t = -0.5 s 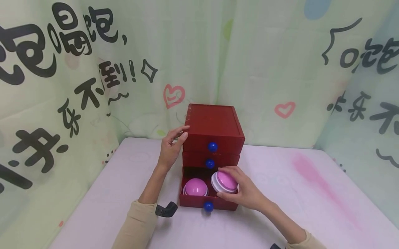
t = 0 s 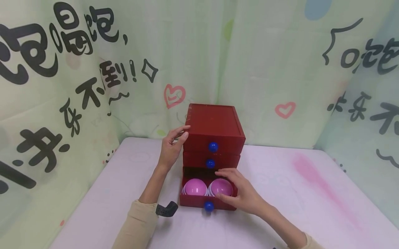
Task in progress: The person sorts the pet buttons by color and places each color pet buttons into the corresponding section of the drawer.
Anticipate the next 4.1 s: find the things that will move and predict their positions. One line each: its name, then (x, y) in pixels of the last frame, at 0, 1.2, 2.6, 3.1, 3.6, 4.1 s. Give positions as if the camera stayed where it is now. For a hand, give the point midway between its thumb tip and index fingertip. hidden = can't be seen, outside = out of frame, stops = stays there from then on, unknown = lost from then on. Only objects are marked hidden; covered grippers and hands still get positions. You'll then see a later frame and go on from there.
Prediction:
red drawer with blue knob: (209, 194) (209, 194) (208, 190) (209, 181) (209, 175) (209, 174)
right hand: (221, 184) (213, 209) (208, 210) (209, 193) (210, 185) (210, 183)

